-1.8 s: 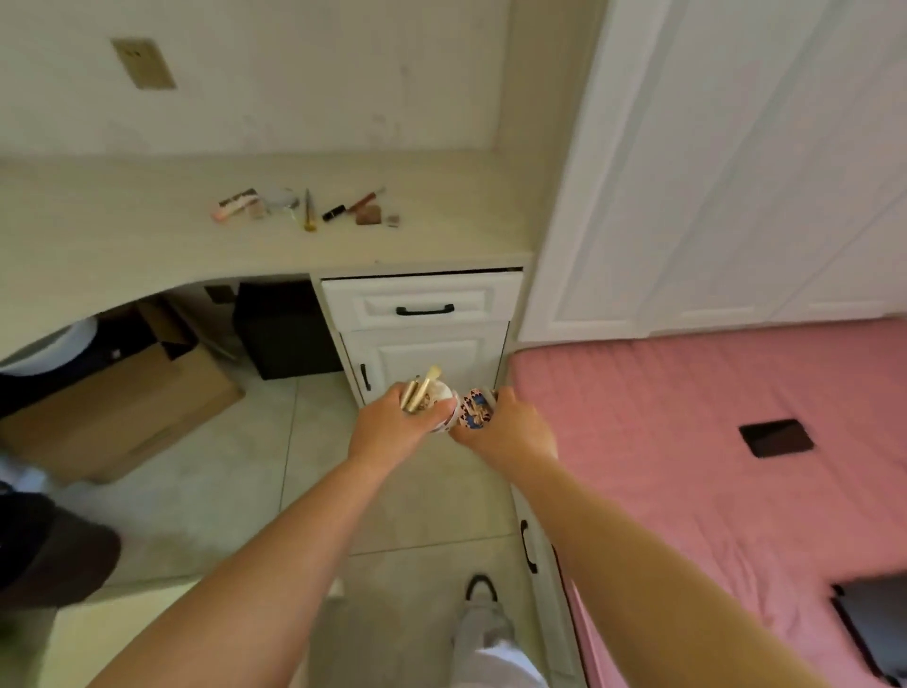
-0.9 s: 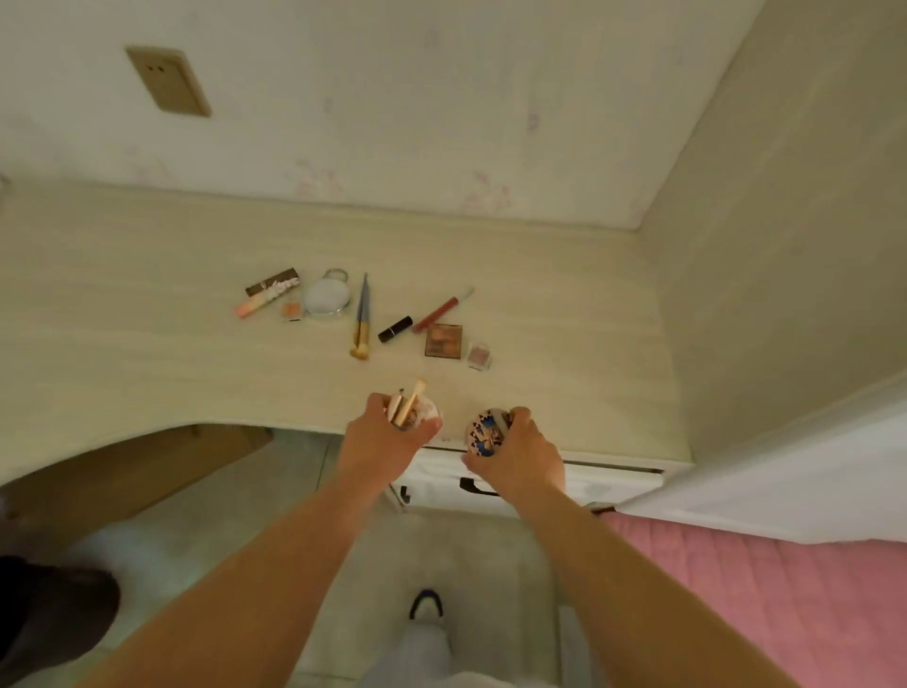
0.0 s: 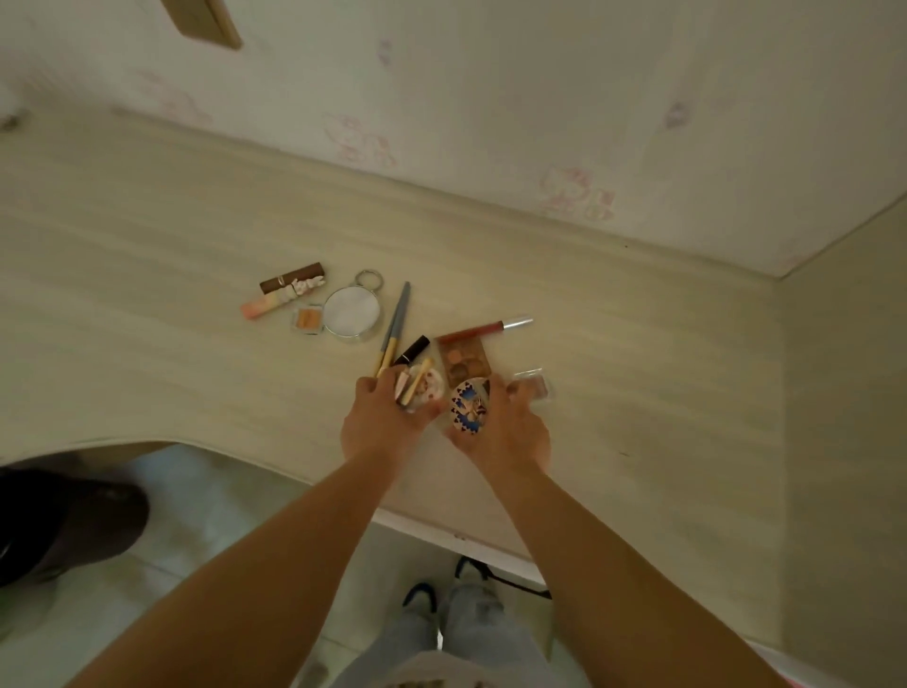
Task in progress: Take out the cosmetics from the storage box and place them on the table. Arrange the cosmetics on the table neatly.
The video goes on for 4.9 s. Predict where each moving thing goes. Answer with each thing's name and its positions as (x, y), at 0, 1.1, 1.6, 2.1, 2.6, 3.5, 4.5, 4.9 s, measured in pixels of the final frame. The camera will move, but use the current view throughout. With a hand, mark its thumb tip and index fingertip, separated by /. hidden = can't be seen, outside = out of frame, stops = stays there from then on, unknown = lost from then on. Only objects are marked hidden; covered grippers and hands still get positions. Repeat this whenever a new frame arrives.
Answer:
bunch of blue-handled makeup brushes: (411, 386) (323, 380) stops
pair of grey and white makeup pencils: hidden (327, 371) (330, 370) (311, 351) stops
pink lip gloss with ornate white cap: (282, 296) (282, 296) (282, 296) (282, 296) (299, 292) (301, 273) (294, 262) (278, 278)
dark red lip gloss with rose-gold cap: hidden (215, 358) (204, 331) (204, 317) stops
left hand: (445, 397)/(406, 369) (290, 346)/(288, 331) (288, 346)/(279, 333) (294, 339)/(286, 325) (291, 294)/(289, 282) (295, 281)/(299, 270) (274, 260)/(286, 267) (261, 284)/(261, 273)
right hand: (444, 423)/(492, 375) (340, 369)/(352, 335) (333, 364)/(348, 338) (337, 365)/(347, 337) (330, 326)/(334, 320) (301, 265)/(304, 278) (296, 246)/(288, 258) (285, 265)/(274, 277)

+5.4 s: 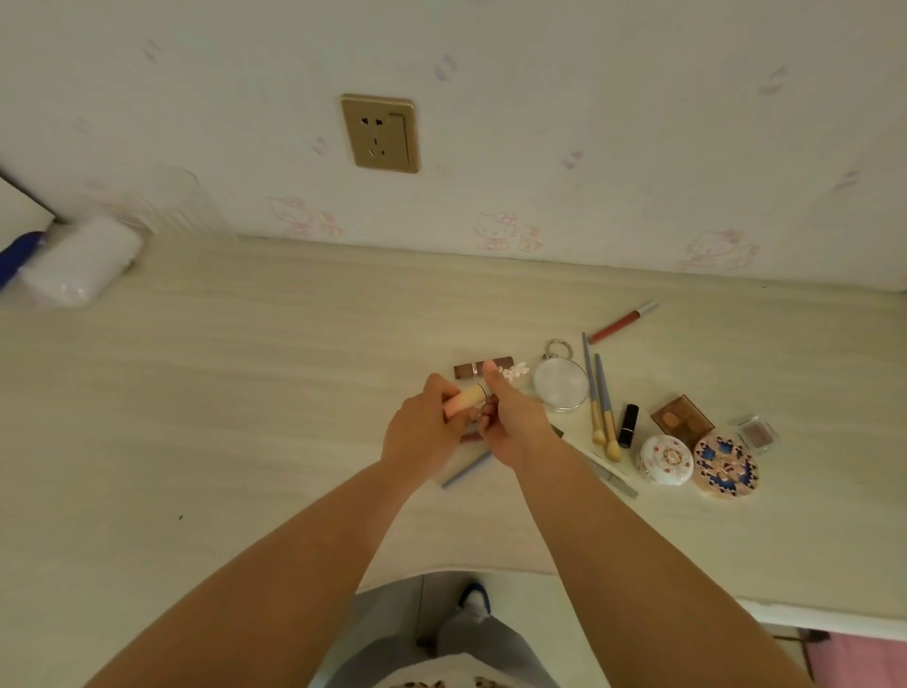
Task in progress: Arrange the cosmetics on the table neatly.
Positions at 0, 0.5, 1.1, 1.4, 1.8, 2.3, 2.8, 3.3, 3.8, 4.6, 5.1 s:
pink lip gloss with ornate white cap: (480, 393) (459, 366) (453, 364) (450, 363) (434, 359) (373, 370) (304, 383) (287, 392) stops
left hand: (468, 405)/(454, 397) (456, 375)/(448, 385) (457, 382)/(438, 373) (459, 384)/(443, 375) (438, 374)/(428, 375) (379, 383)/(362, 386) (301, 400)/(292, 402) (282, 402)/(278, 414) (282, 402)/(276, 419) (371, 377)/(373, 370) (491, 415)/(493, 416)
right hand: (480, 363)/(485, 386) (461, 342)/(461, 351) (449, 342)/(455, 351) (446, 340)/(443, 345) (424, 339)/(424, 347) (368, 350)/(364, 360) (298, 359)/(309, 370) (275, 369)/(294, 388) (281, 371)/(300, 391) (402, 370)/(403, 387) (529, 403)/(532, 418)

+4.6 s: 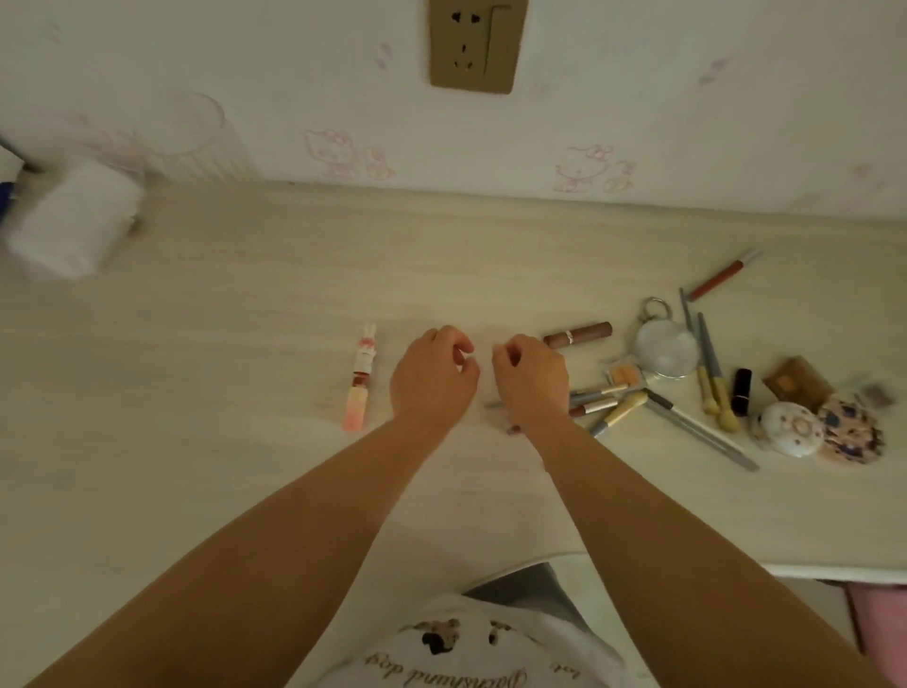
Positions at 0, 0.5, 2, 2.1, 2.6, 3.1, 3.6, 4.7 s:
dark red lip gloss with rose-gold cap: (578, 410) (578, 410) (511, 350) (510, 369) (473, 428) (485, 390) (471, 391) (410, 384)
left hand: (467, 353)/(466, 344) (605, 391)/(603, 390) (509, 341)/(499, 329) (508, 360)/(499, 348) (486, 419)/(471, 403) (478, 389)/(473, 378) (463, 406)/(464, 386) (406, 425)/(401, 400)
right hand: (499, 343)/(498, 361) (645, 375)/(644, 390) (535, 311)/(536, 334) (534, 327)/(536, 351) (520, 372)/(519, 401) (521, 342)/(519, 366) (486, 332)/(480, 353) (421, 323)/(425, 342)

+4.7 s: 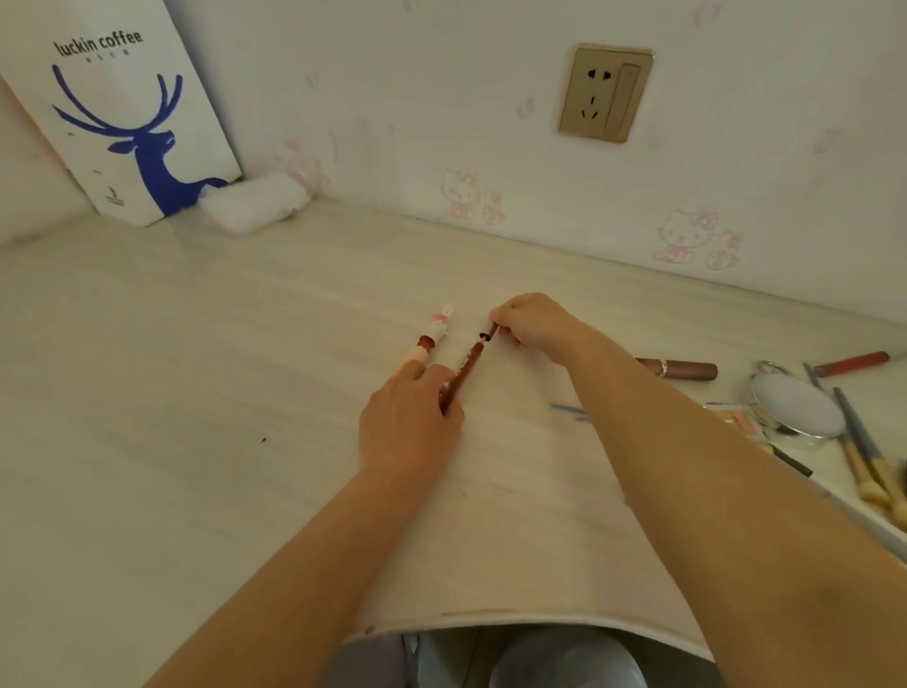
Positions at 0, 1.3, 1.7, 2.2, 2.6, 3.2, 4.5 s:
dark red lip gloss with rose-gold cap: (465, 369) (444, 372) (451, 359) stops
red Colorkey lip gloss with silver cap: (857, 363) (857, 363) (857, 363) (857, 363) (857, 363) (870, 361) (566, 378)
left hand: (450, 394)/(452, 372) (435, 388)/(423, 369) (536, 379)/(534, 364) (788, 447)/(780, 436) (807, 436)/(809, 429) (864, 360)/(831, 350) (569, 377)/(540, 388)
right hand: (494, 316)/(493, 334) (479, 300)/(481, 304) (561, 326)/(553, 331) (836, 445)/(824, 444) (877, 465)/(859, 459) outside/(901, 365) (600, 341)/(597, 371)

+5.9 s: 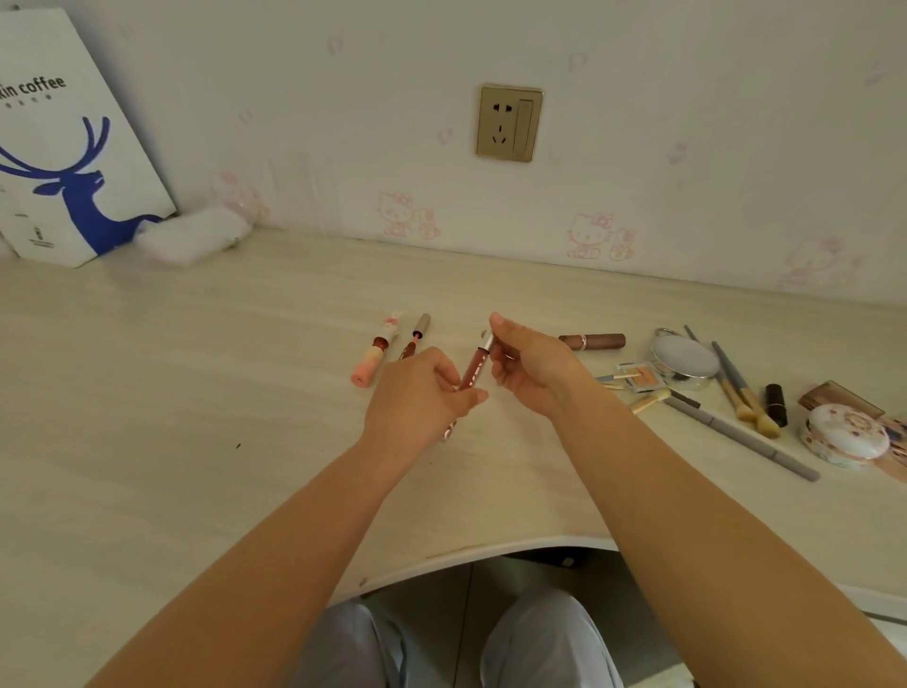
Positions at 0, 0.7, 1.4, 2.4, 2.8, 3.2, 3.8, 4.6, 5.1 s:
red Colorkey lip gloss with silver cap: (472, 374) (457, 367) (437, 369) (428, 361) stops
brown lipstick with rose-gold tube: (591, 342) (591, 342) (591, 342) (591, 342) (591, 342) (591, 342) (581, 330) (501, 338) (520, 313)
brown lipstick cap: hidden hidden hidden hidden hidden hidden (608, 323) (513, 313) (584, 279)
left hand: (487, 389)/(459, 381) (460, 378)/(443, 374) (430, 378)/(422, 369) (428, 364)/(418, 351) (442, 363)/(418, 346) (523, 357)/(527, 343) (586, 337)/(571, 324) (518, 343)/(508, 362) (529, 335)/(521, 343)
right hand: (485, 318)/(488, 327) (470, 318)/(477, 321) (452, 323)/(447, 332) (439, 314)/(442, 316) (439, 308)/(451, 305) (577, 321)/(562, 314) (585, 323)/(585, 320) (504, 295)/(502, 330) (586, 258)/(573, 285)

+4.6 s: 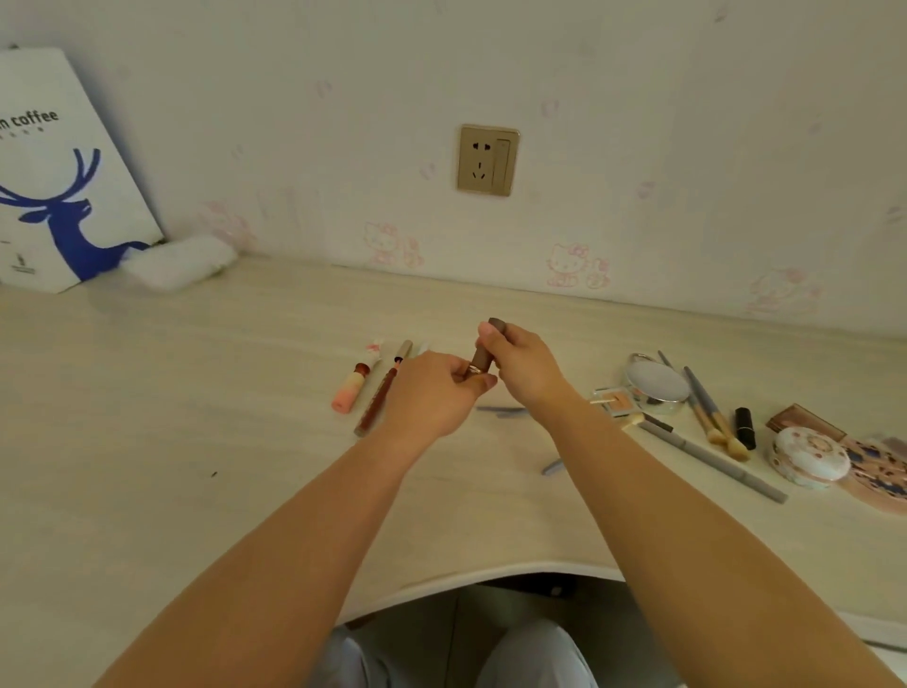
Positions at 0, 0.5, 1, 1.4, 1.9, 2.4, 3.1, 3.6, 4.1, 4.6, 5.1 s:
pair of grey and white makeup pencils: (711, 458) (711, 458) (711, 458) (711, 458) (711, 458) (711, 458) (711, 458) (711, 458) (711, 458) (795, 465) (788, 449)
brown lipstick with rose-gold tube: (478, 365) (496, 340) (479, 356) (471, 350) (467, 345) (463, 351) stops
brown lipstick cap: (489, 340) (557, 308) (545, 341) (601, 321) (634, 315) (644, 315) stops
left hand: (495, 370)/(485, 388) (504, 362)/(497, 370) (489, 367)/(479, 368) (478, 358)/(469, 361) (475, 352)/(468, 356) (469, 359)/(462, 360) (477, 371)/(458, 366) (545, 397)/(546, 384) (641, 424)/(649, 417) (639, 426)/(648, 420) (643, 419)/(647, 414)
right hand: (481, 323)/(479, 357) (559, 288)/(547, 314) (544, 321)/(538, 337) (592, 313)/(598, 322) (627, 311)/(642, 316) (636, 317)/(654, 318) (650, 303)/(666, 301) (695, 371)/(692, 374) (694, 427)/(689, 425) (688, 433)/(699, 431) (687, 427)/(706, 438)

